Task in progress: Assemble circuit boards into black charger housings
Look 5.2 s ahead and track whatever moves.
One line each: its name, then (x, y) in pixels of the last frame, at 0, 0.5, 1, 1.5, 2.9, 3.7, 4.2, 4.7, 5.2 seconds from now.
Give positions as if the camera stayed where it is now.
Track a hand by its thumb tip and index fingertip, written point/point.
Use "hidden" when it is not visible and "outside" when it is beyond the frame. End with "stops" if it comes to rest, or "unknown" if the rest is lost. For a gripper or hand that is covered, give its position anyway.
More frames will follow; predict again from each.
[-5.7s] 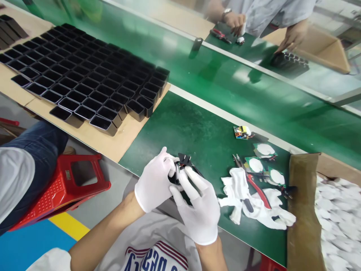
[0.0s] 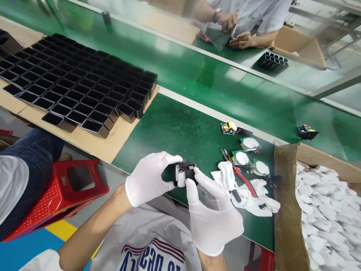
black charger housing: (174, 175) (172, 174) (175, 174) (173, 175) (178, 175) (176, 175) (175, 176) (175, 180) (171, 184)
circuit board with white pads and black plug cap: (182, 175) (180, 168) (182, 171) (180, 167) (183, 168) (182, 168) (181, 170) (187, 175) (182, 176)
left hand: (174, 174)/(181, 162) (175, 178)/(177, 161) (176, 179)/(177, 162) (176, 176)/(176, 162) (180, 173)/(179, 171) (182, 174)/(179, 176) (179, 176)/(177, 172) (180, 188)/(179, 166) (173, 187)/(175, 168)
right hand: (191, 176)/(196, 173) (183, 176)/(181, 169) (189, 173)/(187, 168) (182, 174)/(182, 167) (182, 180)/(179, 171) (185, 182)/(178, 176) (181, 180)/(183, 172) (185, 183)/(188, 172) (178, 180)/(181, 167)

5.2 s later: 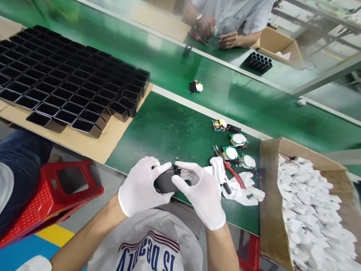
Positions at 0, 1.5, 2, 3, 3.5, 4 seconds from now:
black charger housing: (166, 181) (164, 185) (163, 178) (170, 180) (166, 162) (165, 161)
circuit board with white pads and black plug cap: (177, 172) (176, 184) (171, 172) (180, 174) (173, 155) (171, 155)
left hand: (168, 183)/(170, 165) (165, 189)/(169, 177) (168, 179)/(161, 164) (168, 181)/(167, 162) (163, 164)/(161, 148) (163, 161)/(162, 154)
right hand: (173, 176)/(175, 164) (179, 173)/(171, 167) (177, 197)/(182, 187) (184, 184)/(188, 176) (173, 161)/(176, 154) (173, 165)/(173, 157)

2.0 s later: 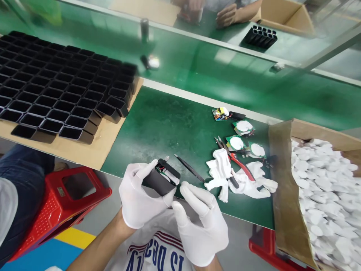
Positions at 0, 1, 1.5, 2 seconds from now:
black charger housing: (160, 180) (168, 181) (164, 161) (163, 160)
circuit board with white pads and black plug cap: (168, 173) (178, 173) (172, 153) (168, 154)
left hand: (166, 180)/(156, 165) (167, 181)/(164, 162) (162, 164)/(157, 147) (161, 160)/(159, 153)
right hand: (178, 199)/(180, 189) (184, 184)/(187, 176) (171, 159)/(174, 152) (171, 164)/(171, 155)

